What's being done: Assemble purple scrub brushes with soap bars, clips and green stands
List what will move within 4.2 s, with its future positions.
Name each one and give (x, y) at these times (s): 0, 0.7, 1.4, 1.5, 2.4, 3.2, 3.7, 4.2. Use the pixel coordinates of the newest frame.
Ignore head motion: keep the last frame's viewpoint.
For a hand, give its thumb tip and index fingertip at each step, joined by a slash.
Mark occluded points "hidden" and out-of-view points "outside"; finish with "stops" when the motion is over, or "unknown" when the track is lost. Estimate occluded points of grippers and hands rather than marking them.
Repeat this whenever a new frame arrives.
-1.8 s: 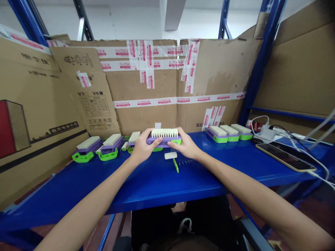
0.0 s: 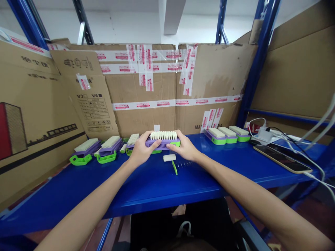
left hand: (161, 139)/(157, 134) (161, 139)/(157, 134) (161, 139)/(157, 134) (161, 139)/(157, 134) (161, 139)/(157, 134) (155, 132)/(154, 133) (153, 131)/(148, 130) (153, 131)/(147, 128)
right hand: (166, 145)/(171, 138) (166, 145)/(171, 138) (166, 146)/(171, 138) (166, 145)/(171, 138) (166, 145)/(171, 138) (165, 146)/(170, 128) (163, 149)/(167, 129) (163, 151)/(167, 129)

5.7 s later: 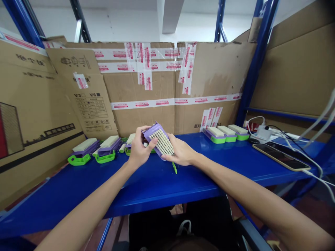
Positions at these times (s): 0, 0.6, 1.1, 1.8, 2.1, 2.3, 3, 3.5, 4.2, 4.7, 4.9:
left hand: (157, 138)/(151, 129) (157, 136)/(151, 129) (156, 136)/(150, 129) (160, 140)/(150, 128) (159, 138)/(151, 129) (157, 137)/(150, 128) (154, 133)/(148, 127) (151, 130)/(148, 126) (148, 130)/(149, 126) stops
right hand: (161, 158)/(162, 133) (162, 154)/(161, 135) (162, 152)/(162, 133) (166, 144)/(163, 129) (168, 143)/(164, 126) (168, 143)/(164, 125) (167, 145)/(161, 129) (167, 144)/(162, 129) (165, 147)/(161, 130) stops

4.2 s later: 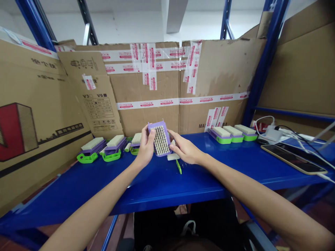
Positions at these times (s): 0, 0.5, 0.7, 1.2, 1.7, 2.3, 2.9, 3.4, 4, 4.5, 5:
left hand: (153, 129)/(153, 125) (152, 129)/(152, 124) (153, 129)/(152, 124) (153, 129)/(151, 123) (152, 130)/(152, 123) (153, 130)/(152, 124) (154, 130)/(154, 126) (153, 129)/(156, 133) (154, 129)/(156, 131) (158, 131)/(153, 126) (170, 146)/(154, 129)
right hand: (169, 146)/(166, 130) (170, 145)/(165, 130) (169, 146)/(165, 130) (168, 148)/(164, 131) (169, 150)/(165, 132) (169, 149)/(166, 132) (170, 149)/(166, 131) (170, 148)/(165, 133) (168, 158)/(171, 156) (171, 156)/(176, 154) (176, 145)/(179, 148)

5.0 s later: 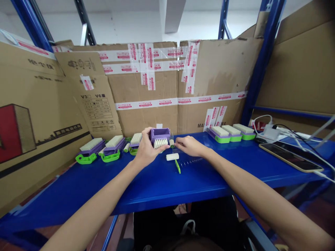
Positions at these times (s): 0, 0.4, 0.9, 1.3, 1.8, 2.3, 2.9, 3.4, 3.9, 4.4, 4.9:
purple scrub brush with white bristles: (160, 138) (165, 146) (160, 138) (159, 138) (158, 140) (159, 141) (161, 144) (172, 154) stops
green clip plate with metal spring: (178, 167) (178, 167) (178, 167) (178, 166) (182, 172) (186, 173) (188, 151) (189, 131) (190, 126) (189, 117) (184, 107)
left hand: (169, 146)/(153, 129) (173, 157)/(160, 138) (166, 144)/(155, 128) (165, 142)/(153, 127) (162, 139)/(153, 127) (163, 139)/(154, 127) (165, 138)/(156, 131) (178, 151)/(169, 140) (171, 151)/(170, 139) (160, 137)/(162, 124) (163, 143)/(162, 125)
right hand: (175, 145)/(178, 148) (173, 148)/(178, 152) (172, 153)/(182, 155) (171, 158)/(181, 159) (178, 173)/(180, 168) (183, 169)/(186, 169) (183, 147)/(189, 147) (189, 125)/(194, 131) (194, 120)/(190, 124) (190, 107)/(187, 117) (179, 97)/(179, 108)

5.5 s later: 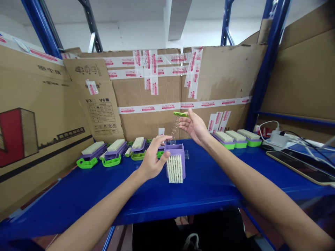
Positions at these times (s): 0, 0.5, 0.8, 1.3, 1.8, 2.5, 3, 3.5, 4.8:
green clip plate with metal spring: (181, 114) (179, 115) (181, 114) (182, 113) (176, 120) (172, 131) (171, 138) (172, 139) (172, 144)
left hand: (170, 153)/(173, 139) (172, 156)/(176, 143) (175, 157)/(177, 143) (175, 158)/(178, 145) (169, 156)/(177, 148) (165, 148)/(169, 145) (166, 143)/(167, 139) (169, 145)/(171, 142) (170, 146)/(171, 145)
right hand: (186, 108)/(184, 115) (183, 117)/(185, 118) (188, 113)/(188, 116) (189, 114)/(189, 115) (183, 121)/(183, 120) (176, 132)/(176, 130) (175, 138)/(175, 137) (176, 140)/(176, 139) (176, 144)/(175, 144)

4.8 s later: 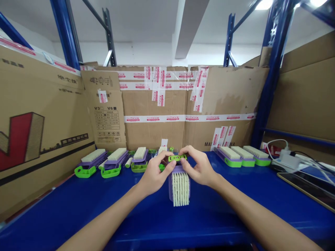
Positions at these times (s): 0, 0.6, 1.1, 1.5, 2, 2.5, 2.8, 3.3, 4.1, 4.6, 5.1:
purple scrub brush with white bristles: (180, 185) (180, 185) (180, 185) (180, 185) (180, 185) (180, 185) (180, 185) (180, 185) (179, 181) (179, 174) (167, 159)
green clip plate with metal spring: (177, 158) (178, 159) (178, 159) (178, 160) (178, 160) (178, 161) (178, 162) (180, 162) (179, 162) (178, 163) (164, 149)
left hand: (176, 160)/(176, 159) (176, 161)/(176, 160) (176, 162)/(177, 159) (175, 164)/(174, 158) (173, 165)/(174, 160) (173, 163)/(176, 161) (173, 164)/(176, 162) (174, 165)/(176, 165) (185, 190)/(176, 157) (184, 184)/(173, 158) (177, 168)/(159, 145)
right hand: (182, 159)/(181, 159) (183, 160)/(181, 160) (181, 161)/(179, 160) (180, 161)/(178, 161) (180, 161)/(178, 162) (184, 159)/(180, 159) (183, 159)/(182, 163) (184, 158)/(184, 164) (187, 153)/(182, 156) (192, 153)/(184, 153) (181, 155)/(179, 157)

